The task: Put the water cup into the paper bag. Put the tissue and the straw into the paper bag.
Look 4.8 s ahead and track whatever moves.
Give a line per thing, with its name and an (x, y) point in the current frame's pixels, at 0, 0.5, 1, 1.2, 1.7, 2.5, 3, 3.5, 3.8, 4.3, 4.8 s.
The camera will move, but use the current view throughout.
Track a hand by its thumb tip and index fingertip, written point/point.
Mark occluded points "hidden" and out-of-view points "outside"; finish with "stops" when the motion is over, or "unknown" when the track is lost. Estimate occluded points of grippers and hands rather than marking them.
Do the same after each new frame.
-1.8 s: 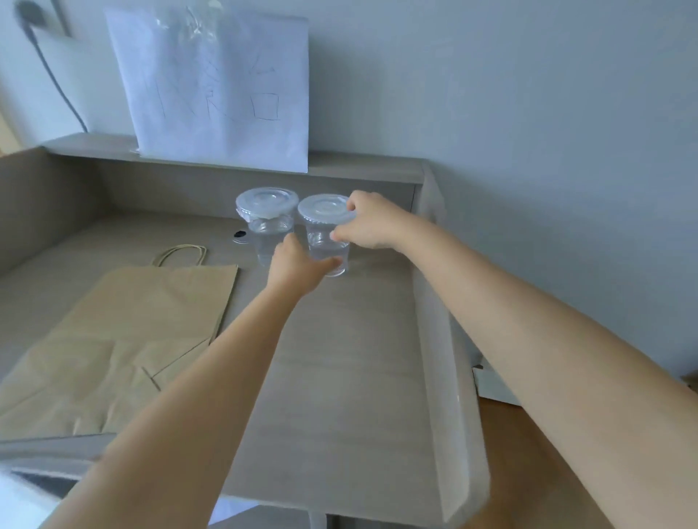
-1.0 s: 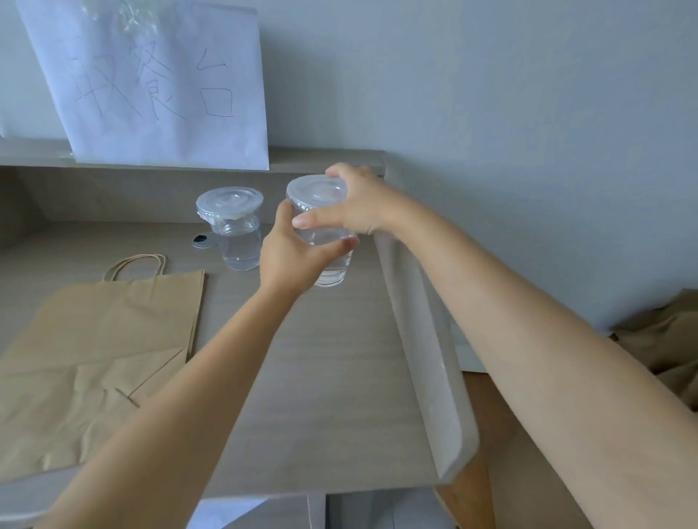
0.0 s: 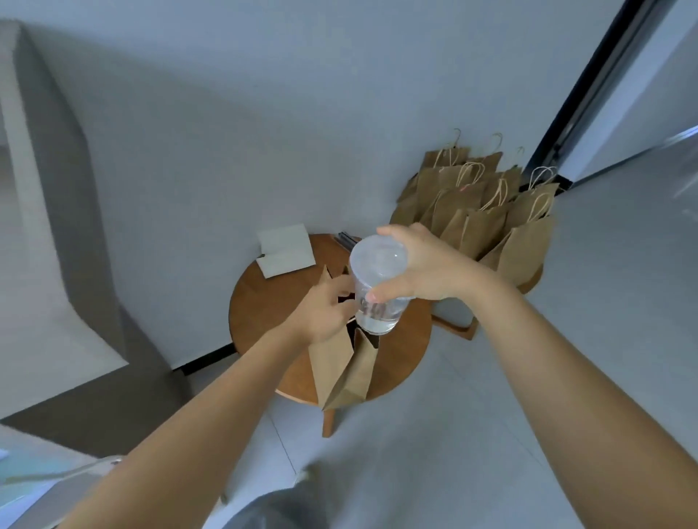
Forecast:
clear lidded plastic water cup: (380, 284) (381, 265) (363, 281) (353, 294) (353, 289) (329, 350) (335, 330) (341, 311) stops
brown paper bag with handles: (342, 354) (345, 342) (329, 353) (320, 361) (320, 364) (323, 359) (335, 377) (335, 379) (342, 380) (340, 342) (348, 367)
left hand: (359, 302)/(370, 285) (350, 265)/(344, 289) (328, 317)/(330, 307) (319, 328)/(323, 320) (346, 340)/(346, 298) (323, 354)/(336, 288) (313, 360)/(326, 300) (295, 321)/(297, 320) (292, 319)/(299, 323) (309, 270)/(312, 274) (297, 229)/(294, 237)
right hand: (363, 296)/(375, 225) (368, 262)/(381, 206) (353, 277)/(362, 227) (345, 291)/(350, 240) (341, 289)/(351, 236) (331, 353)/(328, 312) (319, 375)/(322, 331) (342, 296)/(341, 289) (368, 301)/(364, 300) (372, 260)/(368, 258) (330, 232)/(334, 237)

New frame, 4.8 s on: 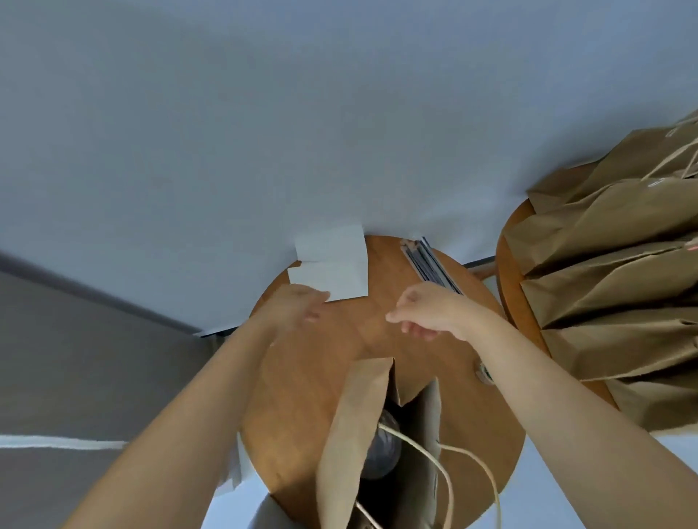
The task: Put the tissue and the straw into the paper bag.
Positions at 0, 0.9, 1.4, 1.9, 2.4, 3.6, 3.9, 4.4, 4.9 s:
brown paper bag with handles: (382, 447) (382, 447) (382, 447) (382, 447) (382, 447) (372, 454) (382, 430) (366, 417) (367, 417)
white tissue: (329, 279) (366, 280) (396, 300) (384, 316) (381, 308) (456, 444) outside outside (379, 401)
wrapped black straw: hidden hidden hidden hidden (415, 263) (472, 437) outside outside (401, 410)
left hand: (333, 289)/(326, 297) (353, 298)/(358, 294) (359, 278)/(355, 282) (377, 290)/(375, 294) (372, 288)/(378, 288) (406, 453)/(414, 410) (365, 492)/(367, 429) (361, 499)/(317, 403) (361, 525)/(301, 403)
right hand: (387, 313)/(394, 317) (365, 253)/(355, 266) (389, 296)/(383, 286) (413, 295)/(415, 303) (413, 291)/(412, 300) (458, 409)/(474, 430) outside outside (385, 403)/(378, 417)

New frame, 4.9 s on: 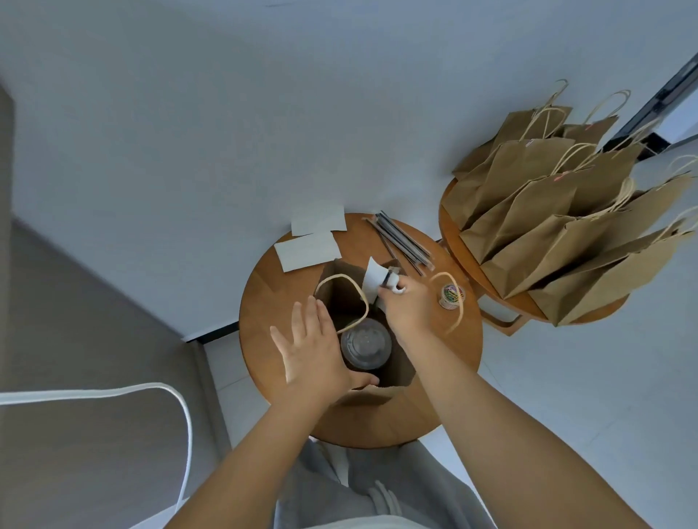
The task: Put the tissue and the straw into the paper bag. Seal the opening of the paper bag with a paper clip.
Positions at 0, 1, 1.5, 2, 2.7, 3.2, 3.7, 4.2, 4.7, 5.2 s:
brown paper bag with handles: (363, 336) (380, 332) (374, 328) (377, 347) (381, 347) (378, 359) stops
white tissue: (376, 280) (379, 307) hidden hidden hidden hidden hidden hidden hidden hidden
left hand: (377, 367)/(319, 294) (360, 318)/(359, 324) (372, 338)/(388, 309) (366, 311)/(360, 256) (376, 331)/(377, 319) (440, 253)/(432, 271) (427, 282)/(430, 290) (419, 279)/(423, 287) (421, 283)/(427, 290) (421, 283)/(421, 292)
right hand: (380, 285)/(377, 288) (422, 334)/(433, 354) (373, 340)/(371, 321) (412, 322)/(387, 312) (437, 290)/(409, 290) (456, 289)/(454, 289) (452, 292)/(453, 291) (451, 293)/(453, 288) (451, 297)/(453, 293) (450, 301)/(449, 292)

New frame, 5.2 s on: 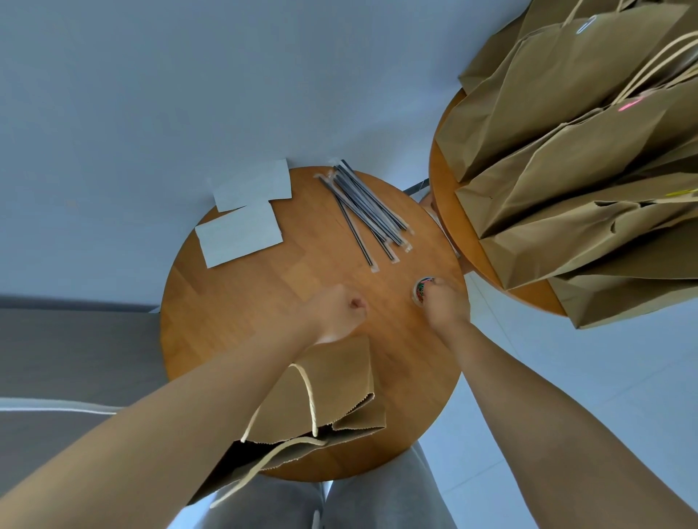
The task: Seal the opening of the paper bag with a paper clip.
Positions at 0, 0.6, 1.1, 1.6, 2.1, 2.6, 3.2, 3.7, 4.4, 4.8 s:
brown paper bag with handles: (308, 409) (308, 409) (308, 409) (308, 409) (308, 409) (308, 409) (317, 389) (313, 391) (322, 390) (316, 388)
blue paper clip: hidden hidden hidden (416, 287) (398, 288) (386, 287) (359, 366) (326, 376) (330, 360) (328, 363)
left hand: (363, 306)/(365, 318) (336, 309)/(340, 319) (366, 299)/(377, 309) (413, 282)/(413, 290) (392, 285)/(394, 288) (351, 301)/(362, 302) (281, 443)/(282, 398) (289, 401)/(299, 404) (287, 395)/(290, 407) (285, 397)/(298, 404)
right hand: (427, 297)/(430, 282) (430, 281)/(424, 282) (429, 288)/(423, 282) (420, 289)/(419, 282) (439, 295)/(435, 288) (387, 304)/(378, 302) (320, 431)/(307, 447) (303, 427)/(303, 411) (306, 407)/(309, 406) (309, 405)/(306, 389)

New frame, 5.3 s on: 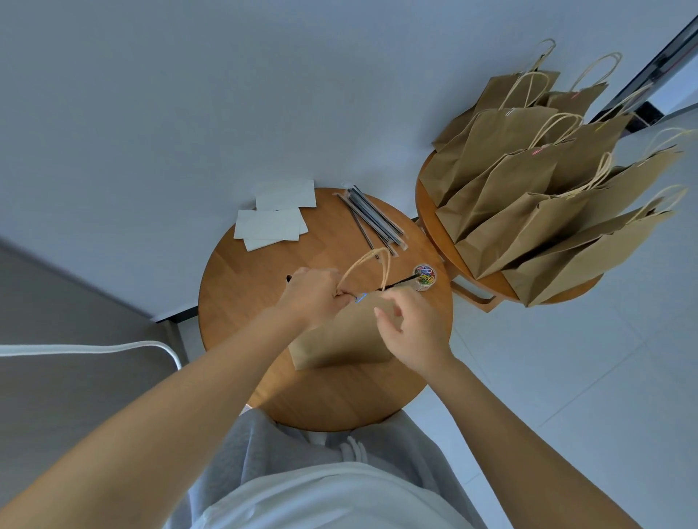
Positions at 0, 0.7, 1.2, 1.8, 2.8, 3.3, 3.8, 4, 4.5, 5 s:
brown paper bag with handles: (345, 327) (367, 309) (430, 214) (466, 203) (426, 213) (438, 196) (435, 192) (426, 188) (386, 188) (375, 194)
small round tub of colored paper clips: (423, 277) (423, 277) (424, 276) (426, 274) (340, 278) (343, 280) stops
bunch of wrapped black straws: (373, 218) (373, 218) (373, 218) (373, 218) (373, 218) (366, 209) (345, 214) (330, 218) (317, 217) (327, 235)
left hand: (353, 288)/(349, 291) (369, 264)/(361, 266) (376, 235)/(352, 189) (431, 284)/(420, 259) (368, 288)/(357, 267) (387, 246)/(390, 226) (382, 246)/(365, 227) (368, 251)/(349, 232) (354, 240)/(335, 227) (354, 222)/(347, 223)
right hand: (375, 308)/(379, 288) (413, 283)/(425, 291) (499, 201)/(505, 214) (512, 189)/(513, 197) (468, 201)/(467, 211) (479, 191)/(479, 203) (467, 189)/(468, 198) (457, 182)/(459, 192) (419, 153)/(425, 164) (412, 150)/(409, 152)

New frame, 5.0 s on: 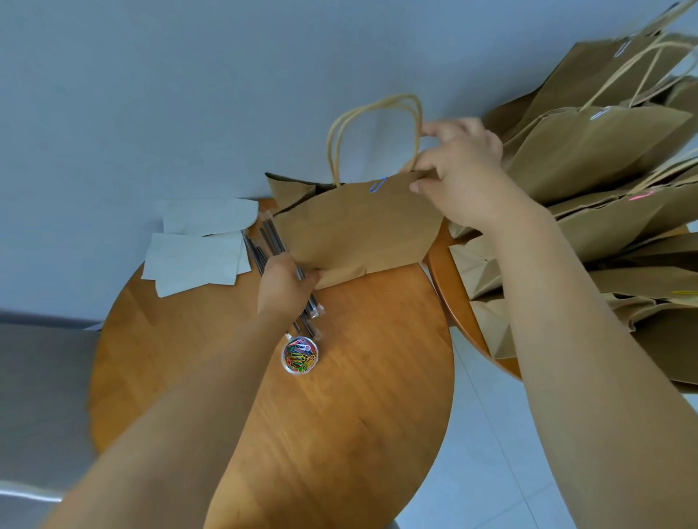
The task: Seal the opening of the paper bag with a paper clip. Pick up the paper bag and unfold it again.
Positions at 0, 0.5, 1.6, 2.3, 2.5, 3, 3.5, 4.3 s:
brown paper bag with handles: (354, 229) (364, 222) stops
left hand: (318, 269)/(310, 269) (318, 272)/(312, 266) outside/(138, 489) unknown
right hand: (412, 178)/(407, 179) (436, 177)/(419, 152) outside unknown

